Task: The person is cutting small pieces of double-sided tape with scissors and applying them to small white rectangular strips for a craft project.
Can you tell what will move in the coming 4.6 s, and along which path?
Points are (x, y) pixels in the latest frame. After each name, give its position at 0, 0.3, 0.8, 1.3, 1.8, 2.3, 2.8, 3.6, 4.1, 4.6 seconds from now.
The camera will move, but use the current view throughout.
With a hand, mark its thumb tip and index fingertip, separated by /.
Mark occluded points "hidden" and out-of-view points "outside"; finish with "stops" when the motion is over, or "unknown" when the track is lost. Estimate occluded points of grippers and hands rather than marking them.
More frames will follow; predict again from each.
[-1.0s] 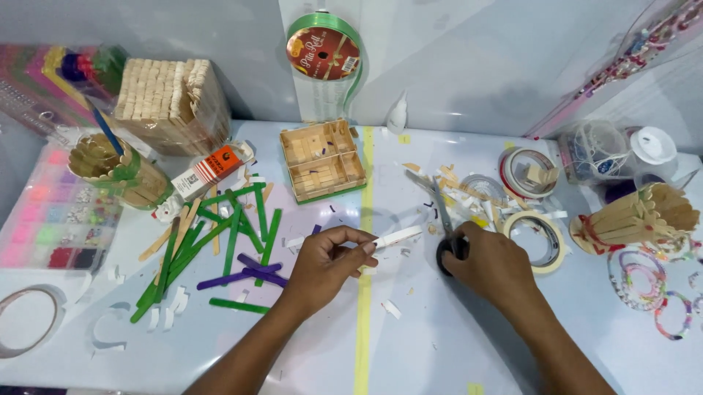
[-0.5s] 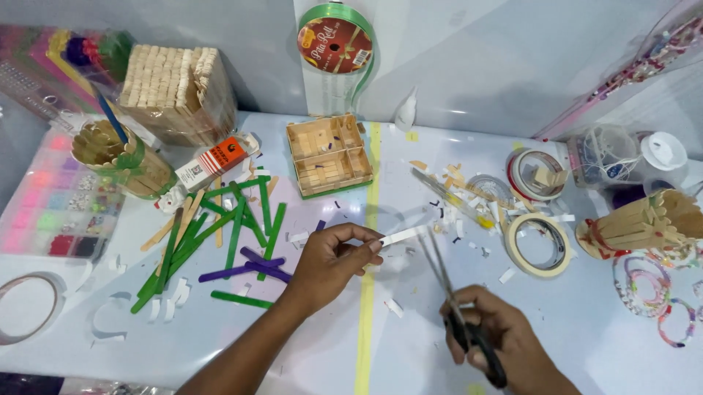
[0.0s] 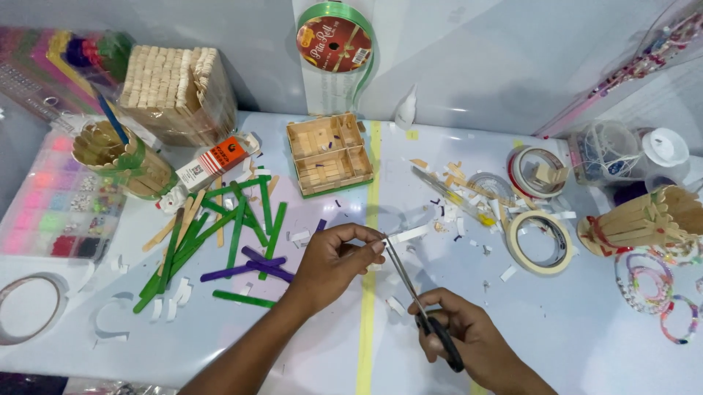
black-handled scissors: (422, 311) (410, 291) (406, 287) (405, 286) (410, 285) (457, 270) (439, 246) (430, 241) (423, 227) (423, 227)
thin double-sided tape roll: (406, 235) (406, 235) (407, 235) (406, 234) (395, 224) (369, 214) (355, 260) stops
small purple strip with white tape: (381, 242) (381, 245) (380, 246) (380, 246) (379, 246) hidden hidden (408, 221) (414, 239) (412, 234)
left hand: (381, 246)/(382, 248) (380, 248)/(382, 250) (381, 248)/(382, 248) (380, 248)/(383, 248) (379, 250)/(381, 251) (353, 249)/(350, 250) (337, 243)/(339, 238) (408, 227)/(405, 226) (417, 249)/(411, 240) (407, 237)/(406, 234)
right hand: (422, 330)/(411, 313) (407, 314)/(399, 292) (406, 308)/(396, 289) (406, 309)/(395, 289) (415, 306)/(399, 289) (482, 281)/(437, 273) (433, 263)/(427, 246) (439, 262)/(439, 242) (430, 239)/(419, 242) (428, 234)/(415, 242)

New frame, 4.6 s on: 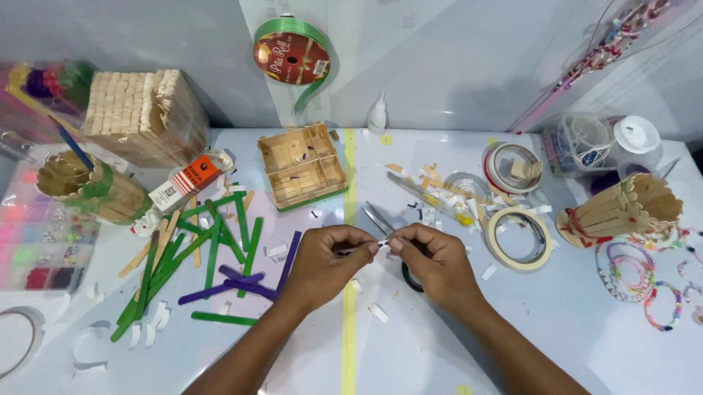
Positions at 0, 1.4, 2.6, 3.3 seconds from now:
black-handled scissors: (389, 233) (384, 253) (392, 239) (382, 248)
small purple strip with white tape: (382, 242) (347, 212) (358, 230) (356, 249)
left hand: (376, 246)/(377, 242) (336, 219)/(343, 216) (355, 229)/(360, 230) (349, 231)/(350, 219)
right hand: (398, 241)/(386, 250) (387, 282)/(374, 253) (400, 271)/(392, 233) (402, 268)/(389, 242)

